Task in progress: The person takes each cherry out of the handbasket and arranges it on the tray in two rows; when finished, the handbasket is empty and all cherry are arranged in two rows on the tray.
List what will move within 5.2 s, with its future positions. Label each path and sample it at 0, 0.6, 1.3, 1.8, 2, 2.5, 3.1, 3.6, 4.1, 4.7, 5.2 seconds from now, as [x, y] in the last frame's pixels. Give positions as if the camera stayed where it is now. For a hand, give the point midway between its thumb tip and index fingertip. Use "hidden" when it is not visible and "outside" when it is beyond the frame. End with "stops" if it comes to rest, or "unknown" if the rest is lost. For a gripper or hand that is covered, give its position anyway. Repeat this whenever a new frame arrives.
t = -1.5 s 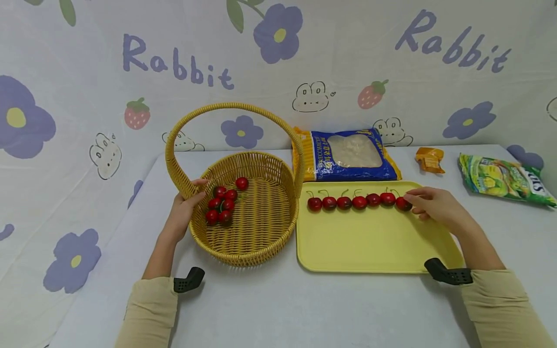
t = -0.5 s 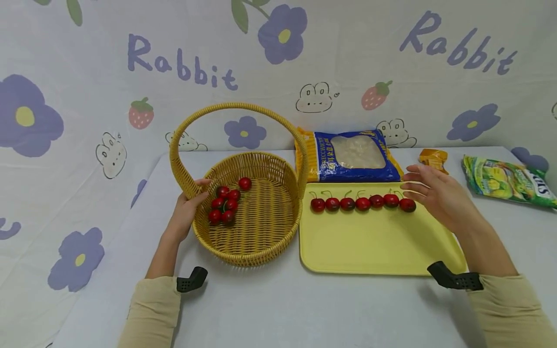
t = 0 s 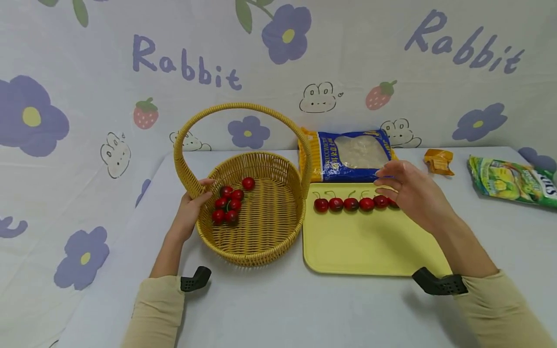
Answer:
red cherry: [231, 217] [231, 217] [231, 217] [231, 217] [231, 217] [228, 222] [223, 242] [226, 236] [239, 214] [267, 216] [303, 221]
right hand: [386, 169] [315, 179] [267, 185] [255, 193] [249, 195] [240, 210] [230, 234] [232, 228] [243, 212] [271, 208] [305, 213]

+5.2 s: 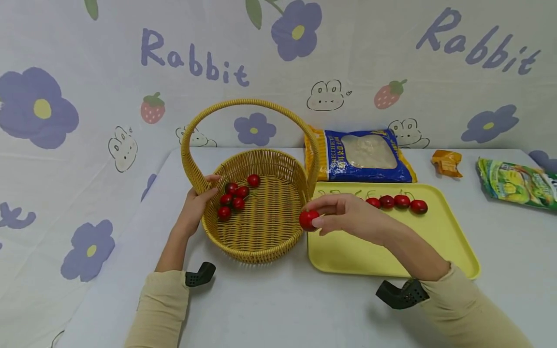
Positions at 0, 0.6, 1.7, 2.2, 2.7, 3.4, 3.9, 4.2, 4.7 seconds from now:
red cherry: [309, 219] [335, 231] [327, 234] stops
right hand: [311, 212] [335, 224] [327, 224] [327, 224] [332, 217] [305, 205] [271, 191] [261, 190] [247, 192]

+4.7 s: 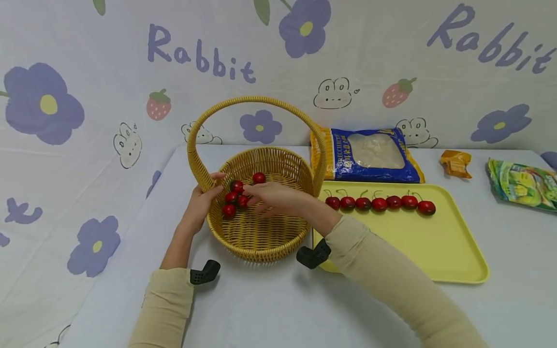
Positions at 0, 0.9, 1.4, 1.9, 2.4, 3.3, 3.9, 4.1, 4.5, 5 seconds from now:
red cherry: [229, 210] [225, 224] [226, 224] [238, 209] [263, 201] [314, 220] [350, 216] [359, 220] [364, 226] [358, 231]
right hand: [252, 190] [235, 211] [234, 216] [244, 206] [265, 199] [312, 216] [344, 210] [353, 213] [353, 220] [349, 225]

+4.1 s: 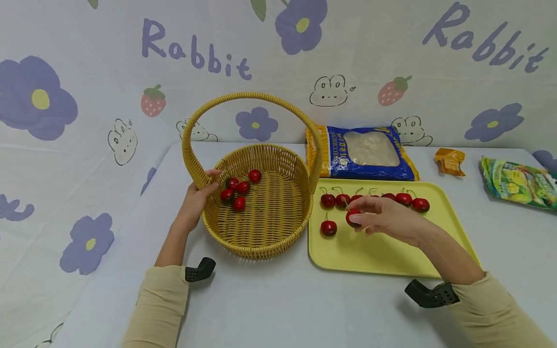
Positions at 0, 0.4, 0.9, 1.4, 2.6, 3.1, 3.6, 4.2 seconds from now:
red cherry: [354, 217] [358, 224] [353, 228] [351, 229] [346, 228] stops
right hand: [348, 210] [348, 217] [344, 222] [344, 221] [345, 217] [354, 210] [343, 198] [286, 185]

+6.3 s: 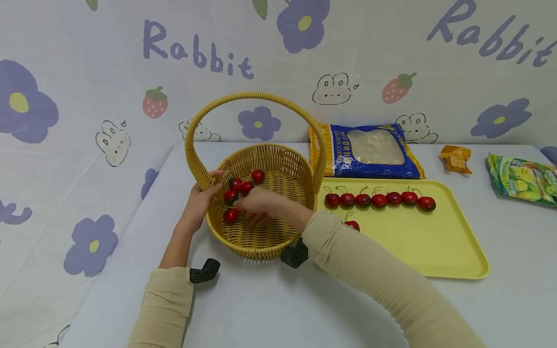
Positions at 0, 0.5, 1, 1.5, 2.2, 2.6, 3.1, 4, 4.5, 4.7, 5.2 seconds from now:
red cherry: [231, 216] [227, 226] [227, 225] [245, 208] [287, 202] [312, 213] [347, 222] [376, 232] [370, 230] stops
right hand: [247, 206] [238, 220] [233, 219] [247, 203] [286, 198] [311, 207] [341, 214] [368, 223] [363, 220] [362, 220] [368, 214]

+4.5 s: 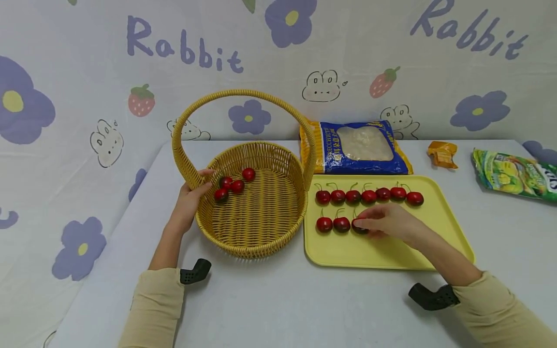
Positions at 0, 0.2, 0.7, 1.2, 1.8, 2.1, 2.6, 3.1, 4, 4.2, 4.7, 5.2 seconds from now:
red cherry: [249, 175] [249, 175] [249, 175] [249, 175] [249, 175] [249, 175] [249, 175] [249, 175] [249, 175] [242, 173] [227, 174] [221, 176]
right hand: [353, 217] [353, 216] [359, 210] [360, 196] [313, 191] [287, 179] [258, 159] [254, 149] [259, 160] [252, 163] [236, 169] [230, 171]

